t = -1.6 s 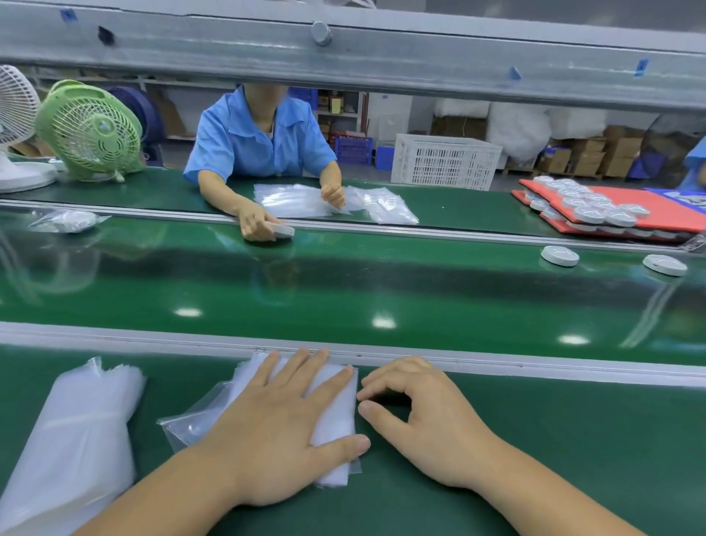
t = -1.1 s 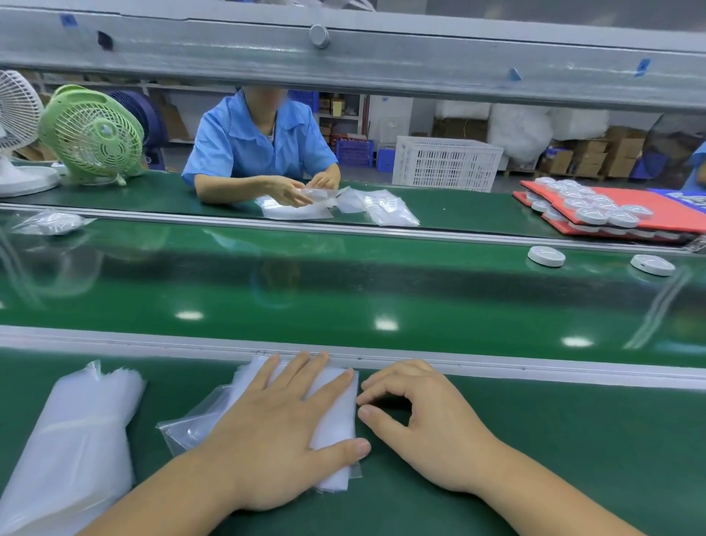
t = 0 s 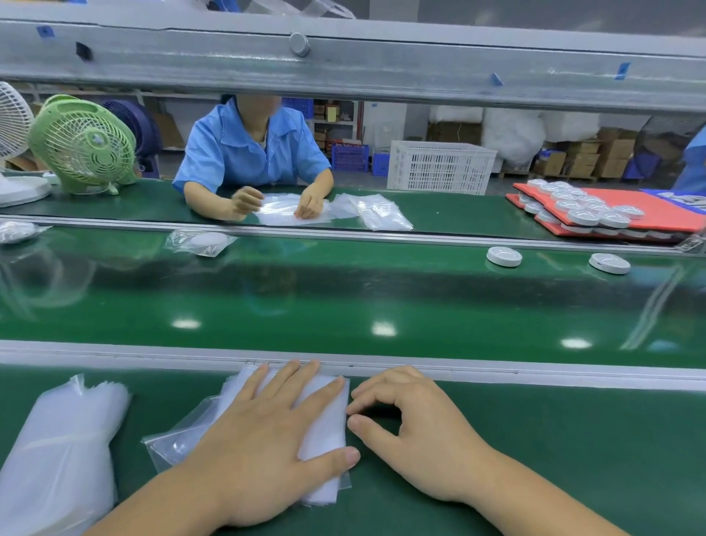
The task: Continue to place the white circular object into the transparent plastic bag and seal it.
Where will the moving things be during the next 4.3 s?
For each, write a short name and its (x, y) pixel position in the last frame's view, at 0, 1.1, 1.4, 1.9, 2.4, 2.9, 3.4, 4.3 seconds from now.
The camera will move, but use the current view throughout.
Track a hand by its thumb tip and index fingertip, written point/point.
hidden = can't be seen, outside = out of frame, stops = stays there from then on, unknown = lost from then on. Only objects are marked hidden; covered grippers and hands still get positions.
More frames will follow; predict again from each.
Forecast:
left hand: (357, 455)/(352, 369) (358, 458)/(357, 379) (357, 458)/(356, 379) (358, 456)/(357, 382) (355, 456)/(353, 375) (356, 455)/(356, 381) (355, 457)/(353, 375) (355, 448)/(352, 395)

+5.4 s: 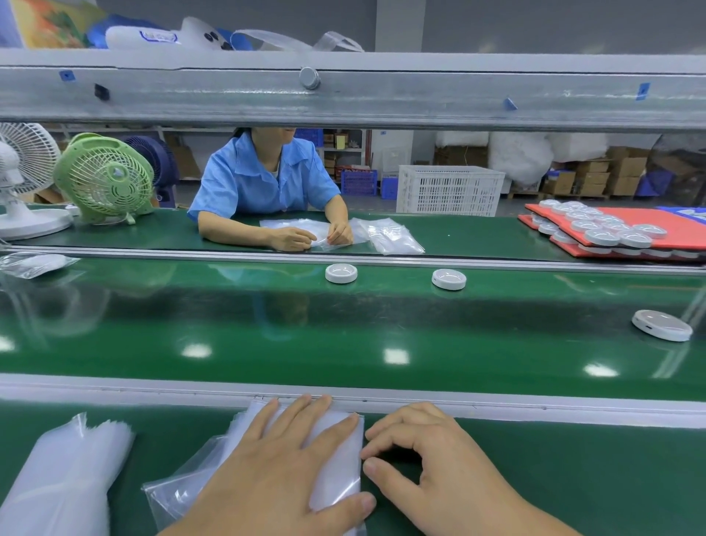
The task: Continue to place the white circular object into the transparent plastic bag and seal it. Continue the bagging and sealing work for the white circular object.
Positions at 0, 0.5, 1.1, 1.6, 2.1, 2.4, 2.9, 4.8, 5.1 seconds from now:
white round disc: (662, 325) (662, 325) (662, 325) (662, 325) (662, 325) (662, 325) (662, 325) hidden (418, 313)
left hand: (369, 494)/(359, 450) (370, 493)/(355, 449) (370, 500)/(361, 407) stops

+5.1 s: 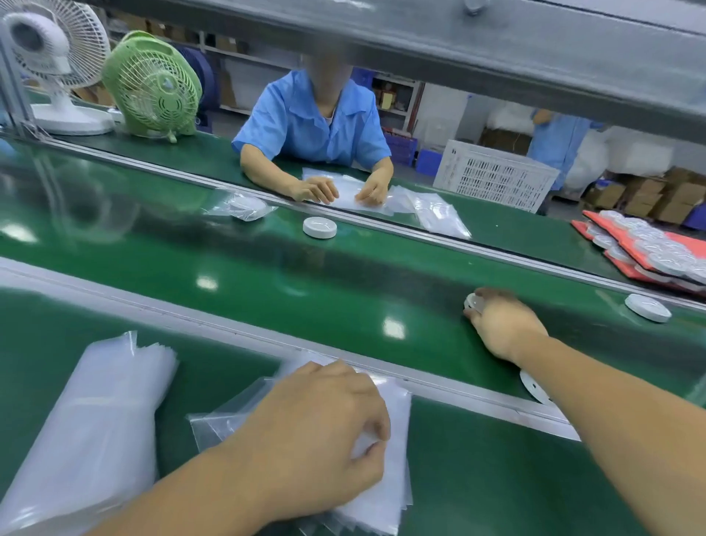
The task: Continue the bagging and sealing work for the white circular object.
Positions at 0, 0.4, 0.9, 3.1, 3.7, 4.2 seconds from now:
white round disc: (473, 303) (490, 412) (550, 489) (412, 263) (421, 253) (436, 237)
white round disc: (534, 386) (534, 386) (534, 386) (534, 386) (534, 386) (363, 308)
small clear plastic bag: (381, 442) (379, 456) (406, 457) (414, 257) (422, 250) (437, 238)
left hand: (394, 433)/(393, 422) (394, 422)/(395, 425) (428, 471)/(431, 458) unknown
right hand: (472, 305)/(478, 316) (494, 386)/(471, 355) (540, 444)/(512, 406) (395, 285)/(390, 276) unknown

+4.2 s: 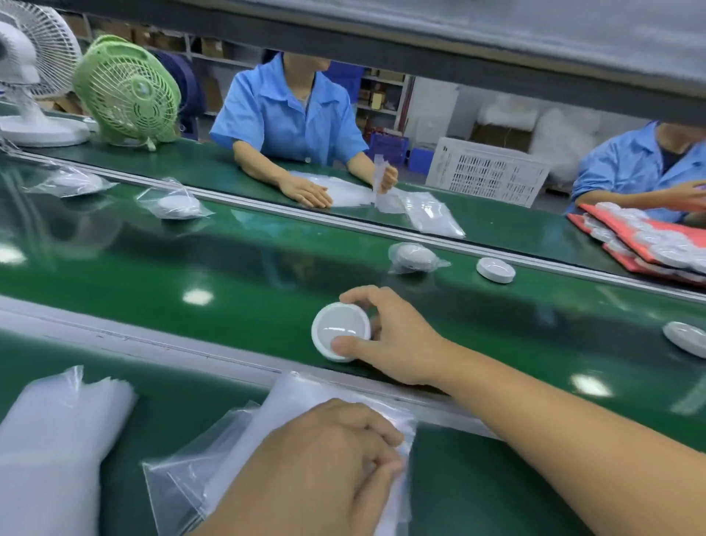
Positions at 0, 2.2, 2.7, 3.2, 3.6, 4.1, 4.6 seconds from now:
white round disc: (340, 330) (379, 255) stops
white round disc: (687, 338) (687, 338) (687, 338) (549, 298) (493, 428) hidden (436, 269)
small clear plastic bag: (381, 453) (376, 257) stops
small clear plastic bag: hidden (394, 443) (394, 443) (382, 444) (361, 422) (425, 467) (428, 264)
left hand: (428, 487)/(420, 480) (421, 529)/(407, 510) (389, 520)/(367, 504) (412, 505)/(418, 505) (401, 420)/(412, 421) (424, 422)/(405, 377) (450, 486)/(437, 458)
right hand: (327, 351)/(335, 305) (476, 399)/(475, 359) (519, 321)/(530, 302) (561, 307)/(562, 314) (483, 423)/(442, 398) (422, 451)/(413, 417) (428, 262)/(423, 271)

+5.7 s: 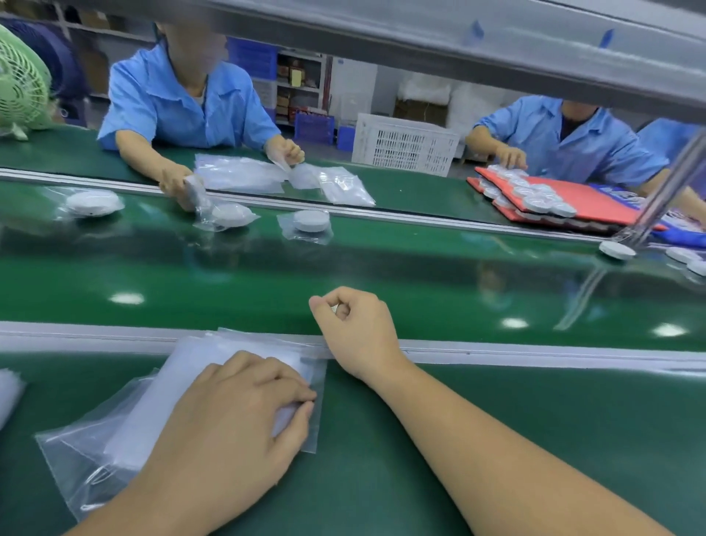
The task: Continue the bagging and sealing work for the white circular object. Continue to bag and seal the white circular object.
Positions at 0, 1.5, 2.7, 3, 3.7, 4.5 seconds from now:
left hand: (310, 408)/(316, 411) (306, 382)/(322, 431) (314, 391)/(285, 411) (308, 407)/(305, 380) (305, 412)/(304, 387) (302, 412)/(305, 383)

